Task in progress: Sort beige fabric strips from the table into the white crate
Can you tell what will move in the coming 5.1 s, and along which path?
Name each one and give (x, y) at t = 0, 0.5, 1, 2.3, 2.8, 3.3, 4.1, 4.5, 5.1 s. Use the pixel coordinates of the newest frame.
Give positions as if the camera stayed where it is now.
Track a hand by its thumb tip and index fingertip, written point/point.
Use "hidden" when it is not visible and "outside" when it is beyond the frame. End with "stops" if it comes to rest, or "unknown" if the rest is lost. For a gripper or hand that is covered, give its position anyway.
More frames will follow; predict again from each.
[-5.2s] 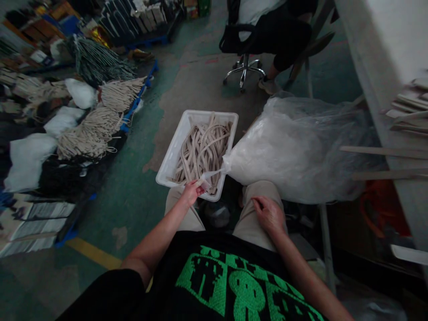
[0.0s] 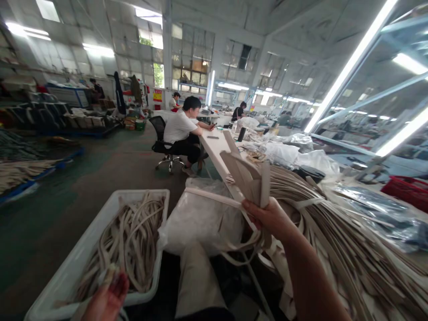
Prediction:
bunch of beige fabric strips: (255, 196) (199, 255) (194, 255) hidden hidden (166, 259) (173, 259) (179, 259) (184, 263)
clear plastic sleeve: (74, 309) (129, 276) (118, 286) hidden hidden hidden hidden (139, 275) (142, 275)
beige fabric strip: hidden (171, 270) (166, 278) hidden hidden hidden (160, 266) (166, 271) (169, 276)
left hand: (115, 271)/(114, 268) (141, 267)/(142, 270) (131, 270)/(135, 274) unknown
right hand: (240, 202)/(252, 216) (187, 270)/(200, 279) (184, 274)/(194, 278) unknown

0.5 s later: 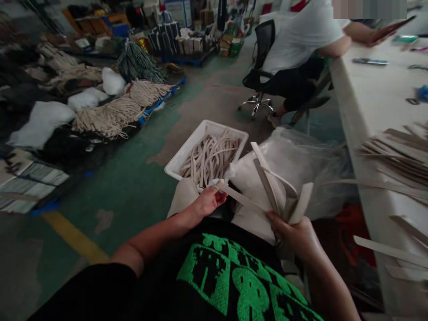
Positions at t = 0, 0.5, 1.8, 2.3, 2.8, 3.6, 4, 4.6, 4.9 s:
bunch of beige fabric strips: (284, 210) (274, 205) hidden hidden (240, 190) (248, 194) (254, 197) (257, 203) (254, 193)
clear plastic sleeve: (213, 184) (206, 185) hidden hidden hidden hidden (219, 187) (221, 189) (231, 189)
beige fabric strip: (246, 201) (240, 203) hidden hidden hidden (235, 192) (239, 198) (240, 202) (241, 196)
right hand: (265, 212)/(274, 226) (260, 212)/(266, 220) unknown

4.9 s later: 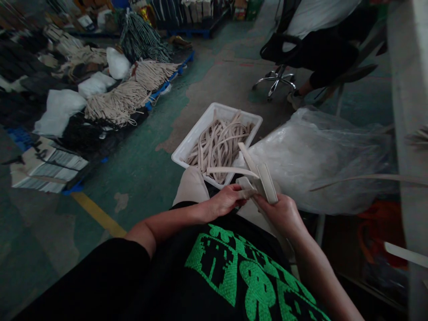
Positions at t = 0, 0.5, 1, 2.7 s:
bunch of beige fabric strips: (264, 188) (264, 184) (264, 184) (336, 215)
clear plastic sleeve: (238, 182) (237, 175) (247, 197) (246, 205)
beige fabric strip: (249, 190) (248, 188) (255, 197) (248, 210)
right hand: (257, 199)/(263, 212) (254, 192)/(259, 204) (254, 192)/(253, 192) (313, 219)/(314, 240)

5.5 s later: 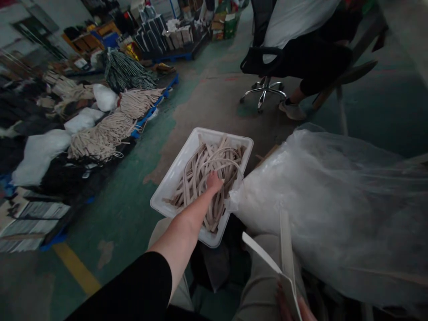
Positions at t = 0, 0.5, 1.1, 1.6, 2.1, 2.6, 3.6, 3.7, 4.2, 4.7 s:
bunch of beige fabric strips: hidden hidden (293, 277) (280, 259) (309, 280) (294, 262) (283, 260) (282, 264) outside outside
clear plastic sleeve: hidden hidden hidden (221, 208) (221, 203) (222, 205) (216, 231) (212, 225) (104, 257) (136, 285)
left hand: (223, 181)/(218, 173) (220, 168)/(221, 165) (223, 200)/(226, 193) (215, 215)/(214, 217) (217, 209)/(218, 200) (221, 212)/(219, 212) (202, 248)/(201, 244) (192, 235)/(190, 234) (148, 249)/(147, 247) (170, 266)/(170, 274)

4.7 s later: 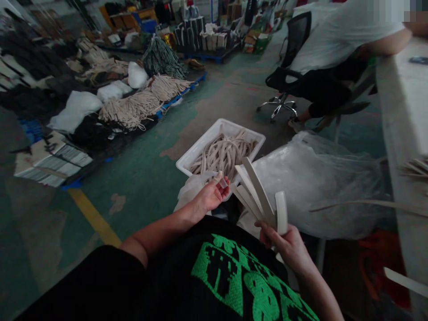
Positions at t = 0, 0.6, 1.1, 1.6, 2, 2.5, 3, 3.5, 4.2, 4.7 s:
bunch of beige fabric strips: (269, 212) (262, 211) (257, 205) (243, 195) (244, 195) (246, 195) (240, 184) (246, 187) (245, 184) (254, 190)
clear plastic sleeve: (199, 180) (197, 186) (198, 182) (207, 187) (210, 182) (205, 173) (207, 171) (208, 171) (214, 174) (215, 175)
beige fabric strip: (245, 202) (240, 202) (237, 199) (232, 195) (232, 196) (232, 192) (231, 188) (234, 193) (233, 192) (238, 194)
left hand: (221, 175)/(222, 177) (218, 176)/(220, 179) (219, 178)/(219, 180) (223, 190)/(223, 193) (228, 190)/(228, 193) (223, 183)/(223, 187) (227, 186)/(228, 188) (225, 183)/(225, 186) (230, 185)/(231, 187) (230, 184)/(231, 185)
right hand: (261, 222)/(258, 235) (254, 221)/(254, 235) (249, 216)/(248, 227) (237, 204)/(241, 220) (237, 202)/(241, 219) (241, 204)/(245, 217) (233, 196)/(236, 205) (242, 198)/(244, 209) (242, 197)/(244, 205) (245, 200)/(247, 206)

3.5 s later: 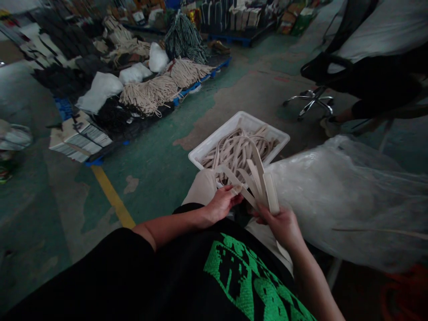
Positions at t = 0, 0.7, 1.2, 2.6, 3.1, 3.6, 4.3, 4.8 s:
bunch of beige fabric strips: (265, 194) (264, 190) (274, 199) (319, 213) (343, 225) (294, 192) (293, 204) (346, 217)
clear plastic sleeve: (224, 170) (229, 175) (230, 176) (262, 218) (252, 222) (277, 233) (282, 226) (285, 223)
beige fabric strip: (249, 198) (248, 197) (253, 201) (272, 225) (256, 228) (277, 233) (281, 221) (285, 223)
left hand: (241, 186)/(240, 188) (247, 190)/(246, 191) (248, 189)/(247, 189) (247, 193)/(256, 209) (244, 162)/(245, 159) (288, 196)/(290, 199) (277, 224)/(270, 230) (254, 224)/(253, 223)
right hand: (259, 206)/(259, 217) (259, 205)/(259, 212) (261, 208)/(261, 214) (293, 225)/(288, 229) (320, 225)/(311, 237) (280, 197)/(279, 207) (277, 214)/(278, 217) (324, 213)/(318, 215)

